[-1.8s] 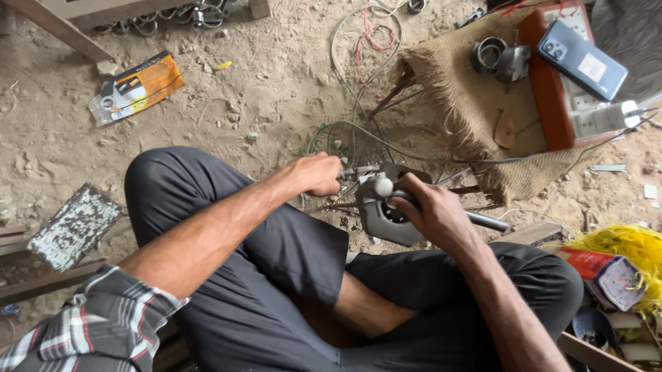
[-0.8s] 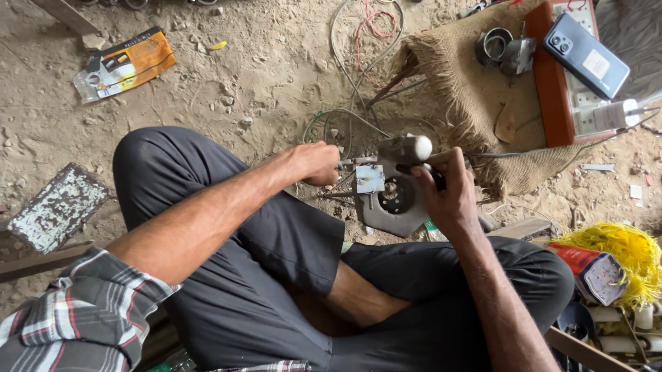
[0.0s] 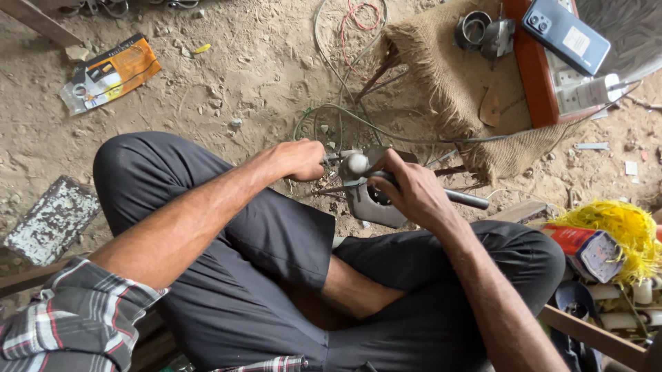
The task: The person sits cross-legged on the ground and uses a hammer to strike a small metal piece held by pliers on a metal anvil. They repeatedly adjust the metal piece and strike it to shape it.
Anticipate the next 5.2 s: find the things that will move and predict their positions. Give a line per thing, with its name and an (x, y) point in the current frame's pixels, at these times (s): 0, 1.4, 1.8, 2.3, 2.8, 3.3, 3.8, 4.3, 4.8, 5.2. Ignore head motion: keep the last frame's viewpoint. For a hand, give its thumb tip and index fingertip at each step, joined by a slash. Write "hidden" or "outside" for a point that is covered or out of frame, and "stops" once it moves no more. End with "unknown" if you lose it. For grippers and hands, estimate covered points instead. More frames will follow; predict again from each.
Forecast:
hammer with dark handle: (376, 173) (405, 164) (377, 165) (369, 168) (397, 181) (406, 186) (405, 188) (400, 193) (397, 193) (394, 192)
pliers with black handles: (328, 158) (332, 157) (327, 156) (328, 150) (300, 117) (276, 103) (297, 36) outside (404, 50) (433, 50)
metal ring piece with square plate: (353, 176) (359, 169) (354, 172) (350, 170) (327, 124) (311, 117) hidden hidden hidden hidden
left hand: (311, 169)/(302, 171) (311, 168)/(307, 170) (313, 169)/(311, 169) (314, 167)/(307, 167) (282, 131)/(280, 131) (282, 110)/(272, 97) (286, 22)/(282, 17) outside (386, 63)/(384, 54) (413, 57)/(408, 43)
right hand: (372, 178)/(384, 169) (403, 166)/(411, 161) (380, 169)/(389, 162) (368, 173)/(376, 166) (390, 180)/(401, 171) (393, 191)/(408, 177) (394, 193)/(412, 184) (390, 192)/(406, 180) (389, 191)/(405, 180) (390, 191)/(400, 176)

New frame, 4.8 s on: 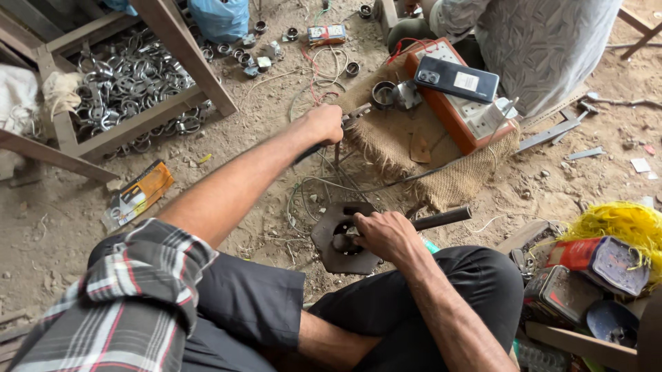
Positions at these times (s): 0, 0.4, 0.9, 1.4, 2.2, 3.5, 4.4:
hammer with dark handle: (362, 239) (360, 239) (361, 239) (361, 236) (350, 208) (336, 223) (366, 185)
pliers with black handles: (343, 121) (363, 116) (359, 117) (317, 149) (298, 239) (302, 210) (300, 197)
metal ring piece with square plate: (385, 95) (385, 95) (381, 97) (346, 118) (309, 218) (320, 227) (324, 200)
left hand: (332, 135)/(330, 127) (347, 125)/(343, 116) (342, 130)/(339, 126) (296, 164)/(302, 162) (285, 247)/(282, 245) (279, 218)/(289, 216) (283, 194)/(290, 192)
right hand: (354, 239)/(366, 226) (356, 239)/(362, 224) (355, 238)/(362, 223) (355, 236)/(362, 224) (345, 218)/(359, 204) (332, 234)/(340, 217) (358, 194)/(374, 187)

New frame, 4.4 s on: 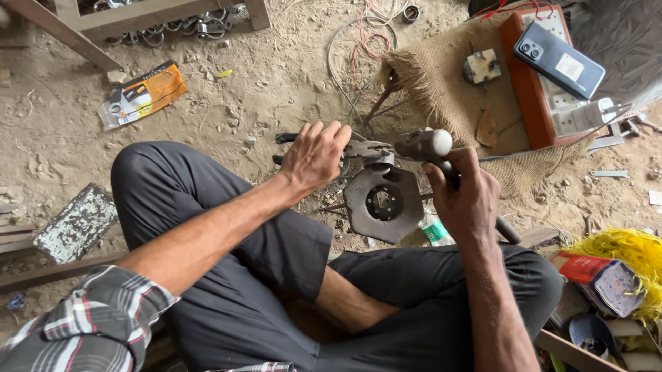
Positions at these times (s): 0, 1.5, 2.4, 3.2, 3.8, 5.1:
hammer with dark handle: (439, 157) (419, 154) (412, 155) (484, 144) (445, 145) (417, 160)
metal ring piece with square plate: (379, 160) (379, 165) (378, 169) (379, 165) (383, 162) (353, 166)
left hand: (329, 141)/(336, 141) (333, 137)/(336, 143) (335, 138)/(335, 143) (337, 139)/(340, 139) (341, 130)/(343, 137) (315, 157)/(321, 156)
right hand: (426, 165)/(448, 162) (418, 160)/(435, 158) (415, 167)/(430, 163) (468, 148)/(477, 129) (439, 155)/(453, 148) (414, 171)/(428, 166)

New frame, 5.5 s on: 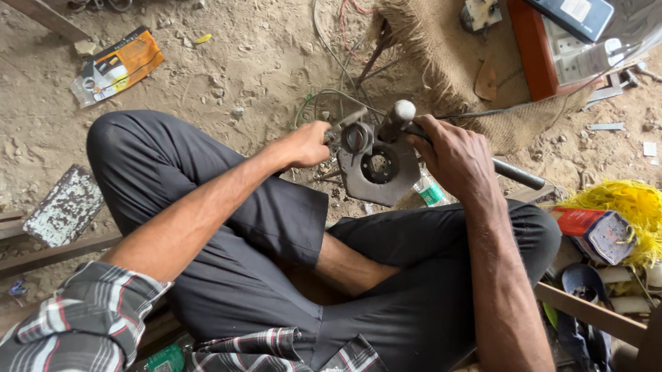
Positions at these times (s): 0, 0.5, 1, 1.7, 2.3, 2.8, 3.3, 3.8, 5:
hammer with dark handle: (412, 126) (397, 140) (425, 121) (427, 123) (434, 125) (430, 128) (427, 132) (435, 123) (441, 123)
pliers with black handles: (333, 131) (341, 138) (331, 128) (344, 129) (344, 99) (356, 109) (366, 115) (377, 84) (323, 154)
metal ring piece with square plate: (356, 137) (369, 143) (368, 142) (374, 142) (380, 144) (394, 153) (394, 159) (388, 143) (381, 157)
left hand: (321, 153)/(325, 145) (331, 153)/(340, 139) (302, 149)/(316, 126) (306, 145)/(324, 118) (340, 112)/(356, 97) (353, 128)/(372, 109) (357, 122)/(381, 119) (360, 128)/(379, 119) (306, 162)/(308, 167)
right hand: (411, 139)/(421, 129) (393, 150)/(403, 137) (422, 134)/(429, 126) (422, 131)/(435, 123) (429, 135)/(440, 118) (427, 135)/(440, 128) (426, 141)/(435, 128) (430, 137)/(441, 130) (438, 128)/(447, 125)

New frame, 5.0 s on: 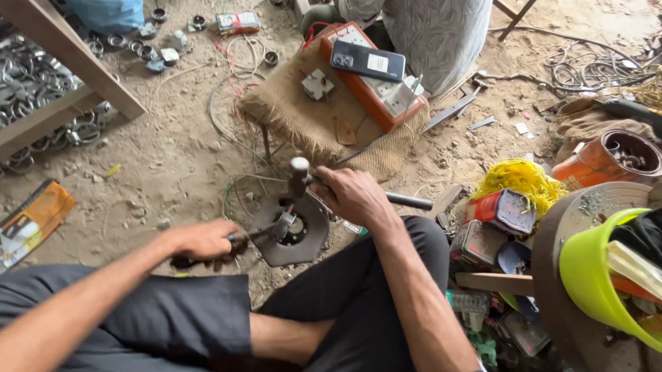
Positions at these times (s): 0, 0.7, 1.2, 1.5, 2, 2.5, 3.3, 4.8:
hammer with dark handle: (314, 181) (296, 190) (295, 204) (290, 211) stops
pliers with black handles: (240, 239) (258, 241) (250, 246) (248, 242) (222, 223) (232, 225) (232, 236) (237, 233)
metal ring piece with square plate: (283, 224) (290, 224) (283, 230) (283, 234) (282, 232) (282, 232) (282, 232) (270, 223)
left hand: (225, 252)/(230, 255) (235, 259)/(259, 263) (233, 262)/(254, 262) (222, 260)/(250, 259) (220, 230)/(227, 240) (219, 232)/(220, 221) (246, 260)/(238, 227) (248, 249)/(244, 253)
right hand: (312, 187)/(321, 180) (295, 198)/(305, 194) (294, 213)/(303, 204) (289, 222)/(295, 209) (288, 228)/(290, 212) (291, 229)/(295, 214) (290, 225)/(291, 211) (289, 222)/(292, 208)

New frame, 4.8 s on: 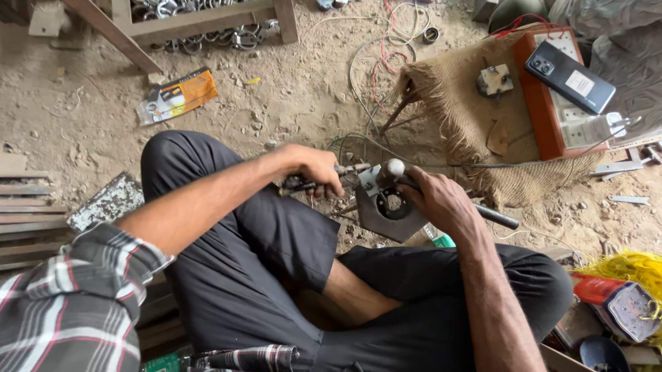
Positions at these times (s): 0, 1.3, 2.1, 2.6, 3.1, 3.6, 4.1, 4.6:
hammer with dark handle: (404, 179) (415, 176) (417, 166) (401, 164) (385, 179) (405, 170) (409, 171) (433, 161)
pliers with black handles: (337, 174) (353, 168) (356, 172) (357, 172) (355, 171) (354, 159) stops
left hand: (341, 192)/(334, 194) (338, 181)/(334, 178) (341, 182)/(340, 179) (344, 184)/(340, 179) (341, 181)/(341, 179) (339, 174)/(337, 170) (339, 175)/(336, 171) (334, 173)/(332, 173)
right hand: (399, 188)/(405, 177) (409, 184)/(409, 171) (415, 174)/(421, 163) (395, 174)/(401, 163) (386, 188)/(395, 184) (401, 175)/(406, 165) (403, 177)/(403, 164) (421, 166)/(438, 146)

